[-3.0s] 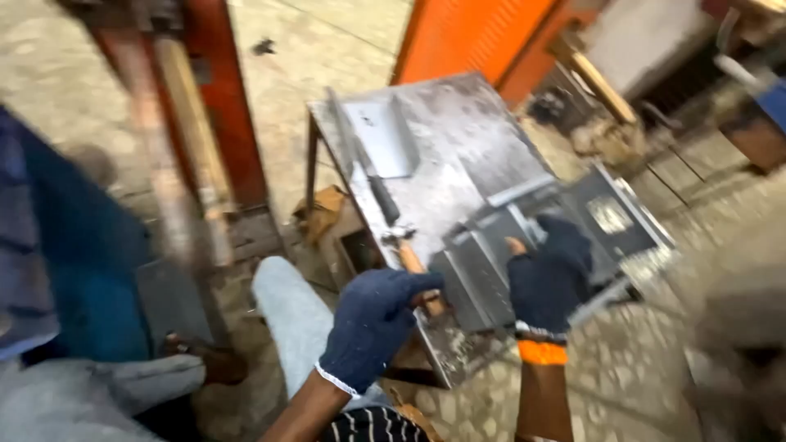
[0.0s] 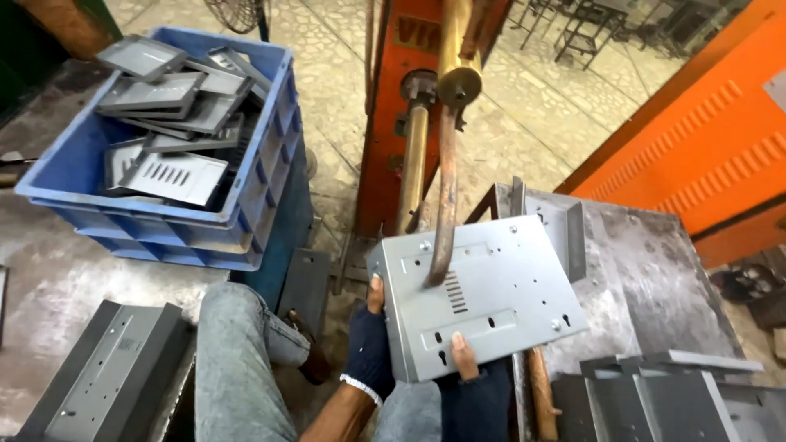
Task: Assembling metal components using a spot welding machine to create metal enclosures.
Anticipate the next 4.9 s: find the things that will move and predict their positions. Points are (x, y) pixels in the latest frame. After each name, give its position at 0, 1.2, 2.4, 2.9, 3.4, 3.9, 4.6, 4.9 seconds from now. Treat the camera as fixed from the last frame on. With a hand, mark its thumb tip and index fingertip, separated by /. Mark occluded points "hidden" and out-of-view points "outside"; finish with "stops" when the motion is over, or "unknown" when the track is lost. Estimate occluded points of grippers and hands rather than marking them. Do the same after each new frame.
grey metal enclosure with vented end: (479, 295) (462, 219) (473, 221) (468, 232) (479, 242) (473, 227) (471, 220) (463, 206)
left hand: (374, 272)/(402, 281) (421, 300)/(371, 212) (417, 301)/(375, 216) (369, 253)/(366, 210) (392, 259)/(414, 252) (387, 257)/(405, 248) (431, 289)/(416, 239) (442, 290)/(407, 239)

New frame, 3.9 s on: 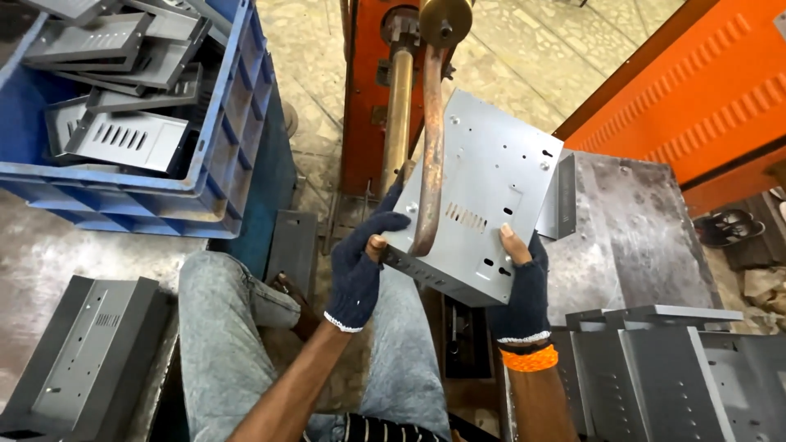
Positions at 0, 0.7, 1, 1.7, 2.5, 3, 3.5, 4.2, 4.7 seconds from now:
grey metal enclosure with vented end: (473, 196) (471, 189) (461, 173) (443, 178) (400, 181) (391, 173) (430, 279) (485, 239) (488, 237)
left hand: (380, 232)/(399, 222) (429, 266)/(411, 212) (440, 265)/(401, 212) (383, 262)/(363, 211) (327, 244)/(319, 209) (312, 240)/(304, 228) (392, 237)/(358, 204) (419, 264)/(405, 177) (416, 265)/(411, 188)
right hand: (508, 231)/(501, 206) (518, 208)/(497, 193) (511, 190)/(490, 179) (488, 197)/(469, 186) (451, 213)/(440, 190) (452, 204)/(434, 187) (480, 246)/(492, 226) (450, 214)/(460, 239) (448, 224)/(458, 240)

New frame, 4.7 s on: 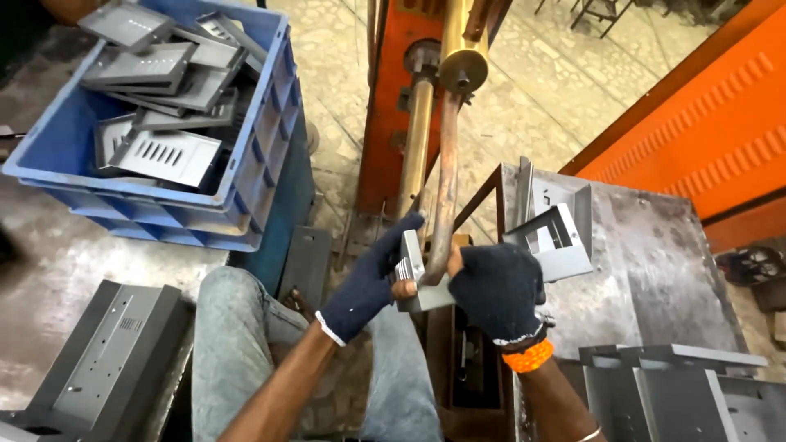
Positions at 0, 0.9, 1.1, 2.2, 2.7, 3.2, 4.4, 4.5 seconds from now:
grey metal enclosure with vented end: (491, 264) (490, 261) (485, 295) (347, 225) (348, 228) (359, 215) (397, 337) (436, 384)
left hand: (420, 289)/(419, 215) (360, 233)/(420, 223) (332, 261)/(386, 249) (396, 229)/(374, 236) (390, 234)/(376, 236) (401, 215)/(383, 215) (460, 331)/(430, 344) (511, 386)/(477, 402)
right hand: (453, 250)/(463, 267) (463, 263)/(469, 266) (451, 283)/(462, 301) (422, 279)/(449, 226) (419, 282)/(442, 231) (475, 243)/(453, 211) (532, 318)/(493, 321) (575, 339)/(531, 349)

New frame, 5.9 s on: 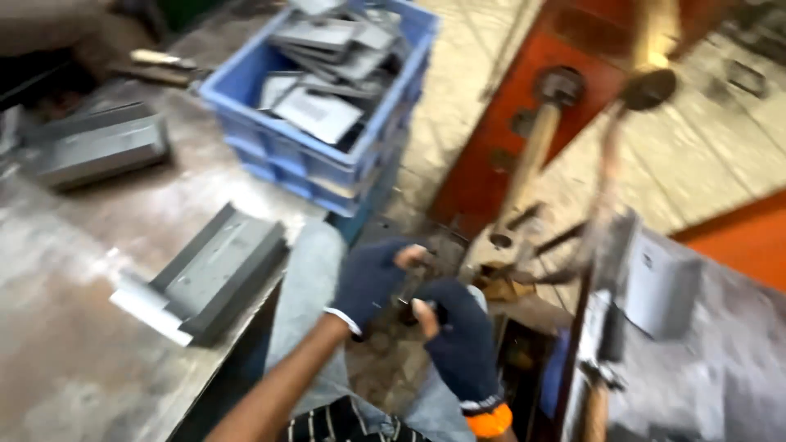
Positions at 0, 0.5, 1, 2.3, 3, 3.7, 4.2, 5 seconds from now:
grey perforated metal chassis: (215, 273) (191, 265) (354, 128) outside (591, 290) (593, 304) (576, 295) (597, 275)
small louvered metal panel: (317, 114) (317, 114) (292, 106) (357, 177) (415, 276) (410, 278) (456, 291) (479, 269)
left hand: (414, 260)/(416, 251) (231, 260)/(224, 242) (292, 107)/(270, 81) (357, 160)/(366, 170) (480, 291)/(485, 266) (428, 274)/(441, 274) (462, 263)/(478, 284) (518, 325)/(494, 234)
right hand: (425, 304)/(428, 303) (266, 263)/(255, 224) (363, 178)/(394, 169) outside (598, 328)/(580, 301) (562, 338)/(567, 319) (552, 339)/(547, 322) (571, 317)/(572, 296)

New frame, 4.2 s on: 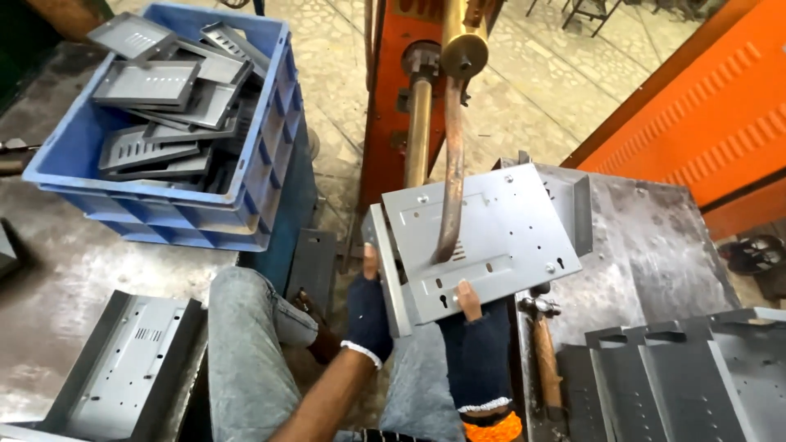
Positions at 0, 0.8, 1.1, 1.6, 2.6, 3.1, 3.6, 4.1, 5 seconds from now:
grey perforated metal chassis: (479, 243) (483, 221) (484, 197) (481, 188) (489, 226) (497, 212) (490, 201) (467, 190) (430, 193)
small louvered metal panel: (387, 270) (399, 244) (402, 214) (402, 203) (452, 289) (455, 287) (465, 277) (478, 271) (406, 275)
left hand: (366, 249)/(394, 262) (421, 298)/(384, 210) (428, 283)/(386, 184) (424, 267)/(384, 176) (403, 240)/(424, 226) (402, 236)/(423, 230) (420, 253)/(428, 225) (432, 273)/(410, 224) (365, 261)/(356, 214)
right hand: (469, 293)/(464, 276) (472, 269)/(474, 245) (473, 242)/(472, 217) (466, 231)/(457, 210) (524, 247)/(509, 226) (520, 246)/(516, 223) (531, 222)/(514, 206) (513, 206)/(491, 199) (476, 214)/(463, 200)

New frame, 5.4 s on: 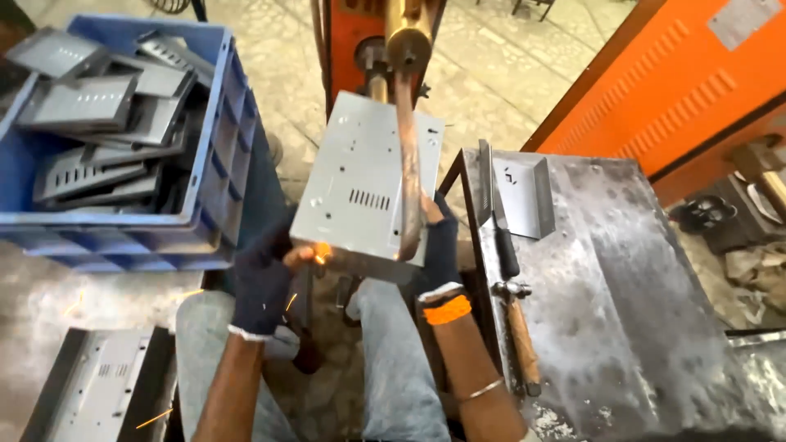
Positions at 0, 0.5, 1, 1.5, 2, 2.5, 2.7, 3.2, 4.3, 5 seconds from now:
grey perforated metal chassis: (371, 182) (398, 200) (424, 231) (417, 256) (414, 252) (454, 234) (446, 250) (461, 245) (448, 231) (431, 299)
small louvered metal panel: (356, 263) (379, 278) (368, 287) (366, 297) (365, 292) (374, 251) (376, 243) (383, 246) (374, 240) (350, 319)
wooden-handled hammer: (519, 334) (519, 334) (528, 338) (477, 313) (462, 315) (539, 338) (529, 341) stops
left hand: (306, 252)/(291, 215) (348, 258)/(326, 220) (365, 256)/(355, 265) (365, 251)/(350, 274) (361, 251)/(349, 267) (383, 255)/(342, 205) (387, 252)/(360, 194) (394, 267)/(375, 192) (367, 225)/(375, 183) (274, 288)/(323, 278)
right hand: (421, 202)/(405, 194) (438, 224)/(422, 212) (480, 275)/(488, 268) (466, 312)/(473, 297) (457, 316)/(473, 291) (507, 268)/(522, 244) (445, 224)/(451, 245) (445, 216)/(462, 240) (431, 204)/(444, 219) (435, 279)/(428, 290)

